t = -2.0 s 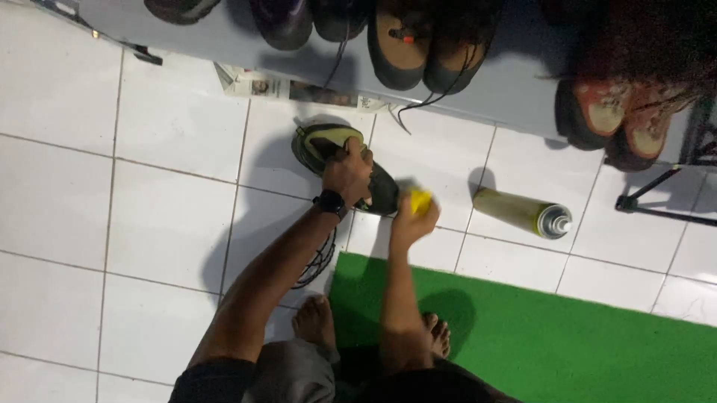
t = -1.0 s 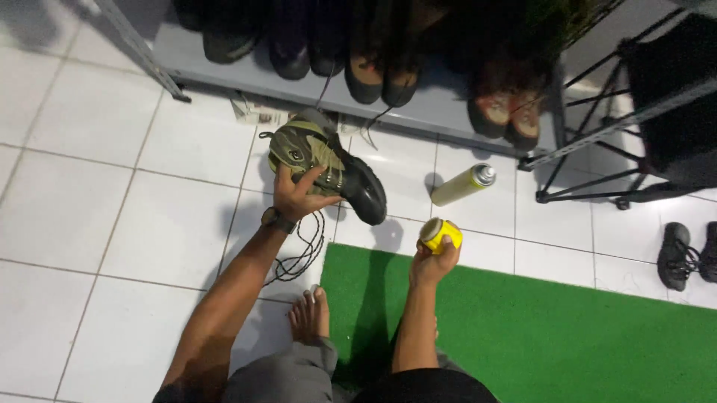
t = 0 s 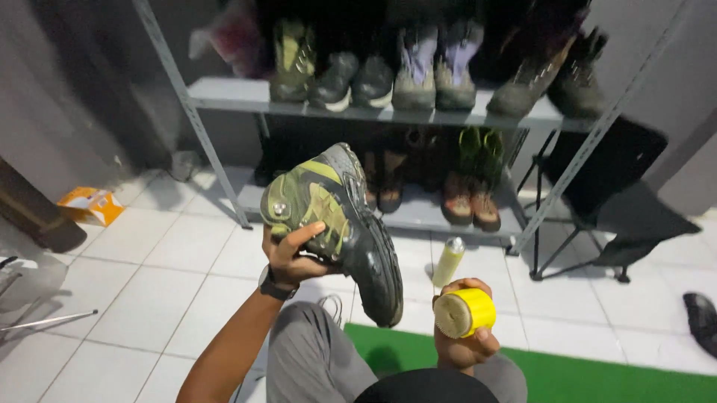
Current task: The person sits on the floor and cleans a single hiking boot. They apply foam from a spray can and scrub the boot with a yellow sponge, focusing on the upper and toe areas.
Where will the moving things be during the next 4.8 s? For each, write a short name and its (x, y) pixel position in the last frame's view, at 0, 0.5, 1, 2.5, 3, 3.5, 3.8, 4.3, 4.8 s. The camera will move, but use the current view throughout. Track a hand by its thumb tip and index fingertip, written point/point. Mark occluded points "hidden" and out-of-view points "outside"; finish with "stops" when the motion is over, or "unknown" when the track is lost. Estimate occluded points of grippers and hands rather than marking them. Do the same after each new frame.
olive green and black hiking boot: (334, 227) (358, 244) (363, 275) (360, 280) (367, 276) (368, 279) (373, 278) (365, 278) (366, 287)
yellow cap-shaped scrubber: (465, 312) (398, 251) (398, 281) (374, 262) (365, 269) (372, 270) (359, 270) (374, 261) (378, 259)
left hand: (356, 269)/(323, 227) (368, 264)/(353, 241) (393, 308)/(368, 280) (369, 287)/(359, 290) (364, 289)/(356, 293) (369, 293)/(362, 292) (369, 296)/(361, 295) (372, 288)/(363, 287) (374, 298)/(361, 296)
right hand: (480, 332)/(467, 283) (403, 280)/(421, 260) (398, 299)/(415, 301) (372, 292)/(382, 274) (362, 298)/(374, 278) (368, 299)/(379, 276) (357, 295)/(368, 280) (370, 285)/(383, 272) (376, 285)/(389, 268)

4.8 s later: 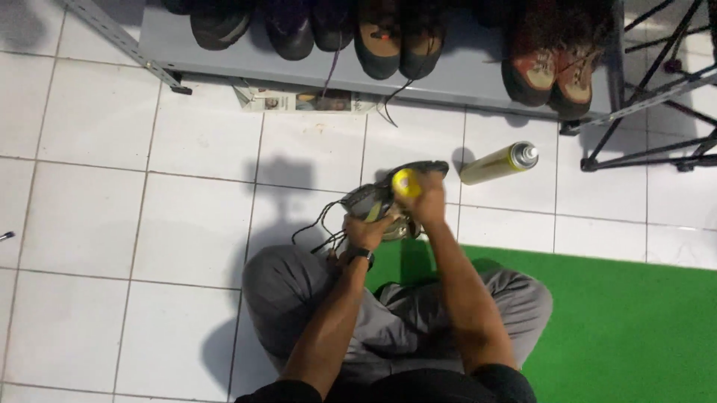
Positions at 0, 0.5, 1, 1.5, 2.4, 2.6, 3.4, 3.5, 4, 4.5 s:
olive green and black hiking boot: (381, 199) (378, 194) (381, 185) (380, 200) (366, 187) (366, 177) (352, 193) (353, 191) (338, 186) (344, 190)
yellow cap-shaped scrubber: (408, 184) (407, 198) (456, 229) (442, 218) (426, 219) stops
yellow foam spray can: (499, 163) (499, 163) (499, 163) (499, 163) (502, 164) (496, 157) (420, 271) (416, 274) (393, 264) (397, 266)
left hand: (393, 219)/(374, 208) (381, 203)/(353, 195) (382, 205)/(349, 170) (384, 227)/(348, 182) (366, 210)/(325, 176) (327, 178)/(327, 183) (329, 200)/(320, 197) (332, 194)/(317, 191) (309, 190)/(303, 190) (319, 192)/(314, 183)
right hand: (394, 197)/(412, 174) (389, 204)/(417, 190) (466, 230)/(457, 223) (427, 225)/(443, 207) (481, 176)/(550, 151) (494, 159)/(539, 129) (413, 265)/(428, 226) (398, 265)/(426, 220) (384, 250)/(400, 211) (384, 256)/(409, 210)

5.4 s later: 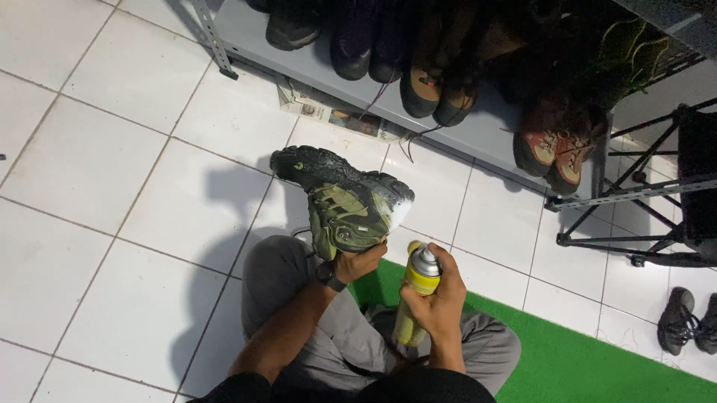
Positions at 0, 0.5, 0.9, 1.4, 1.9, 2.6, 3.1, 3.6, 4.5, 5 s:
olive green and black hiking boot: (345, 201) (347, 203) (374, 219) (381, 227) (377, 226) (373, 222) (363, 205) (379, 210) (369, 200) (363, 187)
yellow foam spray can: (417, 294) (423, 305) (447, 292) (446, 265) (476, 260) (471, 232) (478, 249) (484, 268) (470, 229) (475, 230)
left hand: (383, 246)/(389, 242) (377, 247)/(375, 242) (357, 217)/(338, 225) (367, 217)/(358, 221) (363, 211)/(355, 213) (363, 204)/(353, 203) (347, 187)/(338, 183) (359, 199)/(351, 194) (350, 194)/(338, 183) (363, 196)/(322, 175)
right hand: (407, 282)/(432, 248) (418, 295)/(471, 236) (439, 288)/(432, 220) (435, 283)/(438, 208) (434, 270)/(433, 210) (429, 240)/(437, 192) (490, 269)/(517, 196) (487, 290)/(498, 218) (464, 255)/(513, 224) (408, 263)/(430, 247)

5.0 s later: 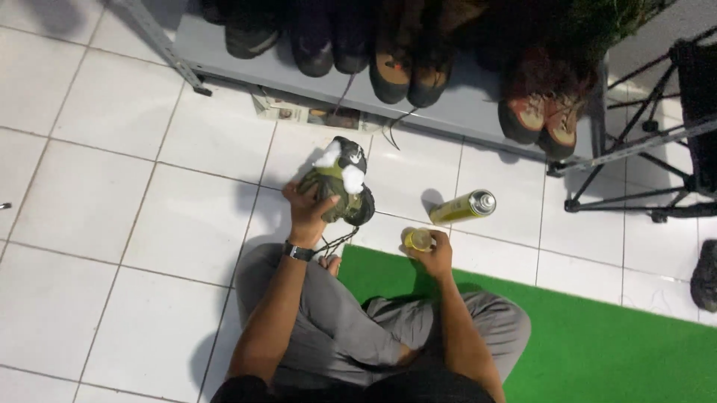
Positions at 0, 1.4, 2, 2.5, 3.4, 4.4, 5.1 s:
olive green and black hiking boot: (338, 182) (353, 198) (346, 203) (353, 212) (345, 188) (369, 199) (346, 194)
yellow cap-shaped scrubber: (419, 241) (393, 192) (353, 200) (380, 204) (391, 210) (386, 181) (399, 205)
left hand: (339, 192)/(297, 178) (367, 230)/(344, 216) (363, 240)/(359, 237) (356, 252)/(363, 237) (337, 227)/(341, 202) (353, 205)/(341, 199) (344, 228)/(345, 195)
right hand: (406, 251)/(427, 232) (386, 201)/(412, 175) (353, 222)/(363, 186) (380, 216)/(401, 189) (366, 213)/(394, 196) (389, 191)/(414, 169) (381, 205)/(416, 197)

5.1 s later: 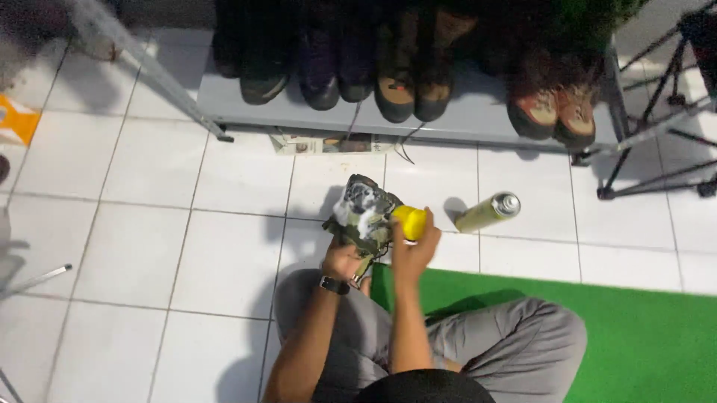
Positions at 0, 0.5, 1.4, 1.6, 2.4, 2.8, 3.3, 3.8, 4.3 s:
yellow cap-shaped scrubber: (409, 223) (379, 228) (402, 225) (409, 233) (375, 245) (396, 233) (389, 240) (395, 220) (420, 206)
left hand: (364, 249)/(361, 218) (357, 257)/(349, 264) (321, 224)/(364, 216) (318, 222)/(363, 209) (315, 213)/(359, 209) (309, 217)/(362, 201) (365, 233)/(367, 224) (363, 256)/(370, 246) (367, 242)/(368, 225)
right hand: (396, 223)/(428, 211) (361, 232)/(392, 219) (388, 229)/(417, 213) (396, 239)/(421, 220) (364, 259)/(383, 230) (385, 242)/(404, 221) (378, 251)/(402, 227) (387, 220)/(403, 219) (410, 202)/(430, 208)

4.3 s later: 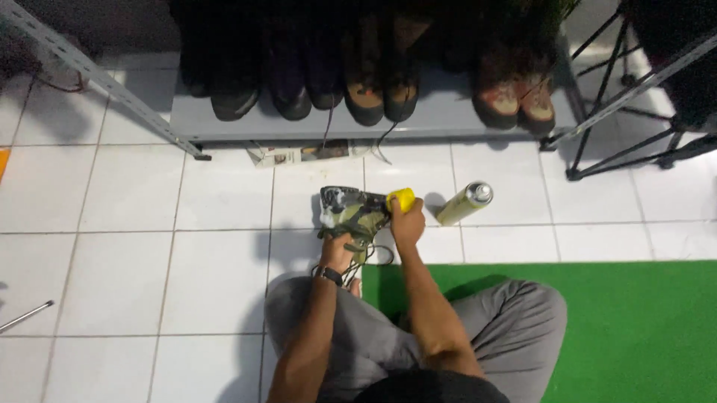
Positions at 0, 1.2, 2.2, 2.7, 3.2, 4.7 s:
olive green and black hiking boot: (353, 215) (348, 215) (352, 205) (349, 202) (333, 206) (375, 204)
yellow cap-shaped scrubber: (401, 201) (374, 191) (370, 216) (366, 205) (376, 194) (405, 207)
left hand: (354, 242)/(353, 225) (364, 244)/(364, 228) (358, 228)/(361, 228) (362, 230)/(364, 234) (355, 224)/(349, 241) (395, 232)/(391, 239)
right hand: (391, 198)/(411, 202) (362, 200)/(384, 179) (364, 231)/(380, 207) (360, 222)/(373, 188) (366, 196)/(386, 189) (404, 224)/(412, 197)

